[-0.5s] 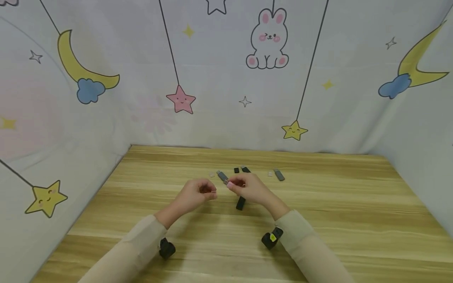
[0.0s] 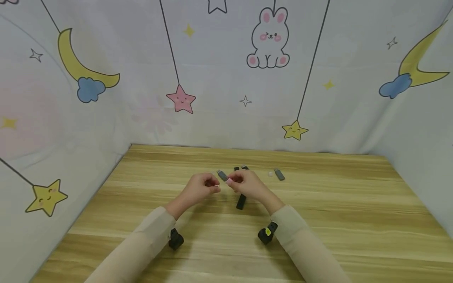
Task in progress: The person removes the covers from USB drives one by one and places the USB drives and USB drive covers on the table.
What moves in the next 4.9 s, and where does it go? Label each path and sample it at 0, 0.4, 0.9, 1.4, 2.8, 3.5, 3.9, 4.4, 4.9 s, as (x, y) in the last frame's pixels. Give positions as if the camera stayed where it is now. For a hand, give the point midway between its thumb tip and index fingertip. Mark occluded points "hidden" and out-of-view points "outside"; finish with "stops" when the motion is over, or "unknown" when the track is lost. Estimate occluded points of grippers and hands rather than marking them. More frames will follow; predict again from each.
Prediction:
pink USB drive: (230, 182) (229, 182) (227, 185) (228, 190) stops
left hand: (216, 187) (215, 185) (215, 185) (215, 188) (212, 190) (212, 189) (213, 188) (218, 183) (228, 188)
right hand: (223, 180) (223, 180) (221, 183) (221, 186) (220, 189) (221, 188) (222, 184) (229, 176) (235, 180)

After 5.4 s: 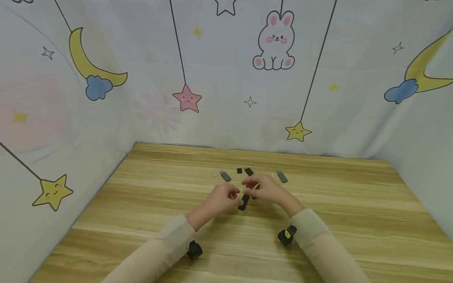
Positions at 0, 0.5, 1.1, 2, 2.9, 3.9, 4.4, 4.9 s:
black USB drive: (245, 200) (245, 200) (245, 198) (246, 203) (245, 205) (246, 222) (246, 236) (249, 241)
black USB cover: (241, 208) (243, 205) (242, 204) (240, 206) (238, 206) (239, 223) (241, 235) (243, 241)
left hand: (237, 196) (240, 203) (236, 206) (238, 209) (234, 207) (239, 224) (242, 239) (246, 245)
right hand: (239, 186) (238, 191) (238, 197) (240, 204) (236, 207) (238, 223) (240, 237) (243, 243)

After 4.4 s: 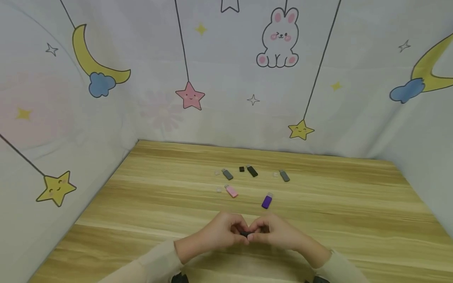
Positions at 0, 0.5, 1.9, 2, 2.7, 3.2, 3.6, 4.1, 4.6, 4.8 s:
black USB drive: (249, 233) (252, 239) (256, 243) (255, 243) (255, 237) (254, 240) (255, 241) (257, 240) (265, 231) (272, 222)
black USB cover: (243, 233) (246, 239) (250, 243) (250, 243) (249, 236) (249, 239) (250, 240) (250, 240) (249, 229) (250, 222)
left hand: (245, 237) (248, 243) (251, 246) (250, 245) (250, 240) (250, 243) (251, 243) (250, 242) (249, 232) (250, 224)
right hand: (243, 235) (246, 241) (249, 245) (249, 244) (248, 239) (248, 244) (249, 246) (248, 242) (256, 232) (263, 223)

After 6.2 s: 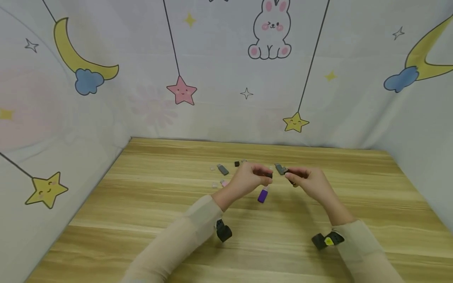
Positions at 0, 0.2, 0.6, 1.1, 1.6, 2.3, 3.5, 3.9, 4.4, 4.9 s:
right hand: (281, 172) (281, 170) (284, 169) (284, 172) (282, 175) (281, 180) (282, 181) (282, 181) (283, 181) (284, 173)

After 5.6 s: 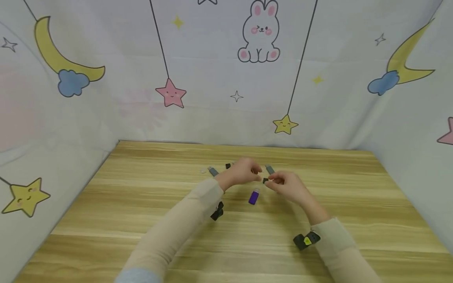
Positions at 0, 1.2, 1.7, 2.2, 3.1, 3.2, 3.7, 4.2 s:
purple USB drive: (253, 198) (254, 198) (254, 197) (254, 195) (252, 196) (252, 196) (253, 196) (251, 213)
clear USB cover: (256, 190) (256, 191) (254, 189) (251, 191) (249, 193) (249, 193) (248, 194) (246, 211)
left hand: (257, 175) (250, 190) (250, 191) (249, 194) (245, 195) (245, 195) (245, 197) (244, 214)
right hand: (263, 180) (254, 195) (251, 195) (250, 196) (248, 196) (248, 196) (249, 195) (247, 210)

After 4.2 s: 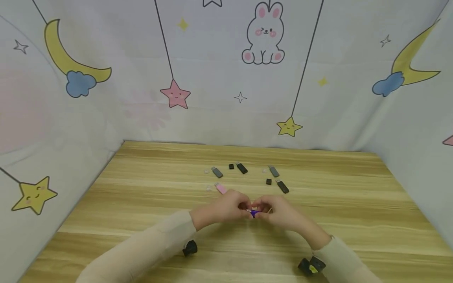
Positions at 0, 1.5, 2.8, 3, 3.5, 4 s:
purple USB drive: (255, 213) (251, 246) (255, 241) (256, 236) (259, 210) (257, 189)
clear USB cover: (249, 211) (243, 245) (241, 241) (240, 235) (236, 211) (236, 191)
left hand: (247, 214) (244, 250) (240, 243) (238, 236) (235, 212) (236, 193)
right hand: (250, 210) (241, 249) (244, 242) (245, 237) (249, 212) (249, 191)

